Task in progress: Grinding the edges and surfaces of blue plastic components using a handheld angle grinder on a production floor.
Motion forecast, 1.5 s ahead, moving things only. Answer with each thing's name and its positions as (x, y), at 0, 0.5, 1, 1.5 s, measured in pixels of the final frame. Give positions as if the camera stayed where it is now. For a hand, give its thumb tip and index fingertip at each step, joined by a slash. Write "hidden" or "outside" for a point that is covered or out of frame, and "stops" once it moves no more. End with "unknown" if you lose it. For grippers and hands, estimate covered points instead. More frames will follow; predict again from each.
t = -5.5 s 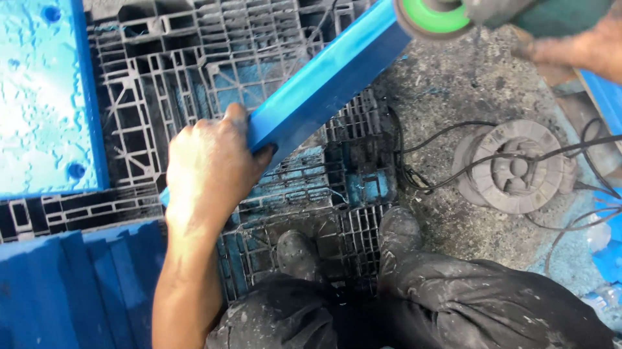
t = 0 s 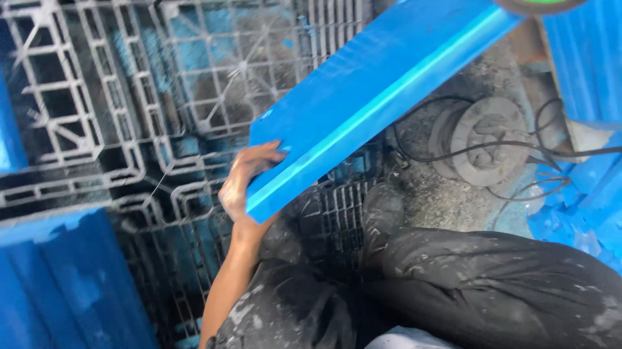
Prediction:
blue plastic panel: (374, 92) (392, 61) outside (501, 1)
green angle grinder: hidden hidden outside (591, 100)
left hand: (290, 168)/(269, 167) (301, 149)/(279, 150) (518, 44)/outside outside

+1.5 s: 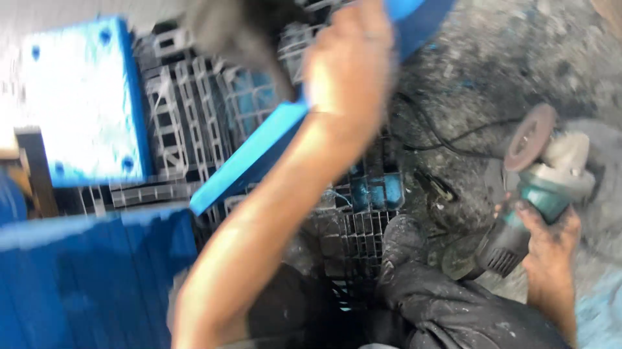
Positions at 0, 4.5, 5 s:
blue plastic panel: (292, 126) (288, 74) (297, 154)
green angle grinder: (539, 192) (612, 200) (520, 170)
left hand: (363, 27)/(362, 13) (256, 116)/(214, 49) (358, 63)/outside
right hand: (511, 209)/(521, 197) outside/(593, 151) unknown

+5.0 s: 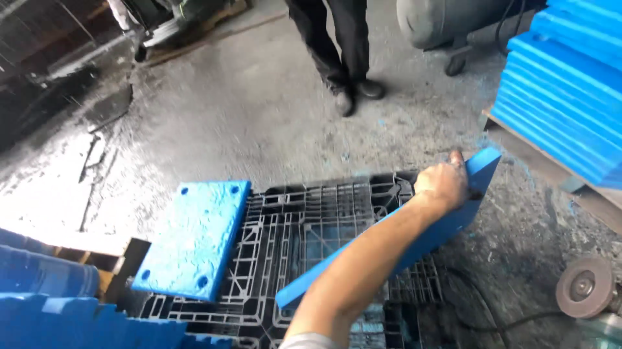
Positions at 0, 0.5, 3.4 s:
blue plastic panel: (413, 238) (365, 245) (330, 181)
green angle grinder: (603, 298) (568, 312) (496, 124)
left hand: (464, 185)/(450, 158) (422, 206)/(413, 179) (291, 215)/(279, 206)

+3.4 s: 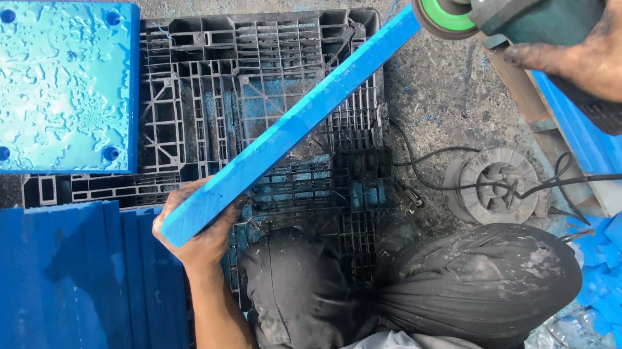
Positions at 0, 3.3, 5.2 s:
blue plastic panel: (292, 126) (306, 111) (298, 124)
green angle grinder: (535, 24) (364, 153) (511, 13)
left hand: (240, 196)/(212, 183) (235, 214)/(209, 197) (232, 206)/(209, 197)
right hand: (552, 60)/(563, 12) (391, 188)/(367, 104) (473, 102)/(481, 16)

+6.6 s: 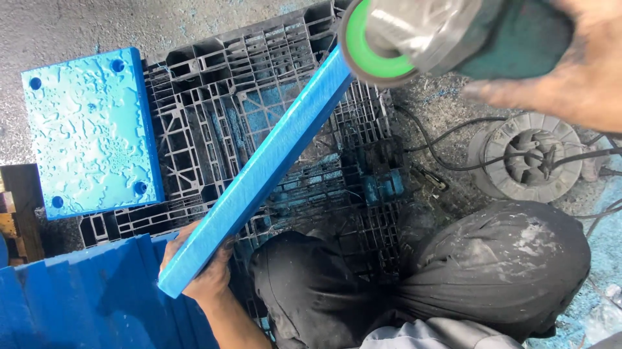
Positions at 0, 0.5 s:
green angle grinder: (476, 37) (509, 9)

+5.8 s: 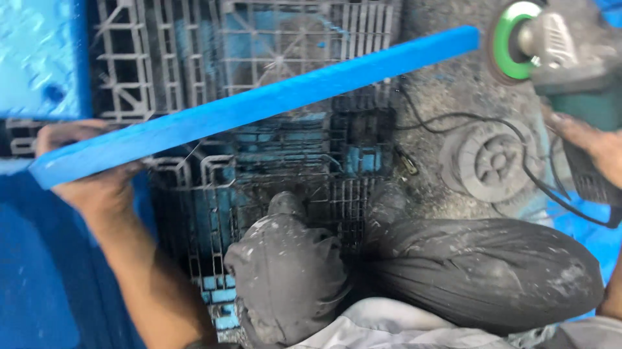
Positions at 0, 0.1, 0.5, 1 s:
blue plastic panel: (262, 102) (265, 100) (270, 101) (214, 133)
green angle grinder: hidden (610, 95) (614, 102) (452, 119)
left hand: (134, 160)/(91, 139) (146, 157)/(104, 144) (145, 149)/(101, 139) (139, 164)/(99, 149)

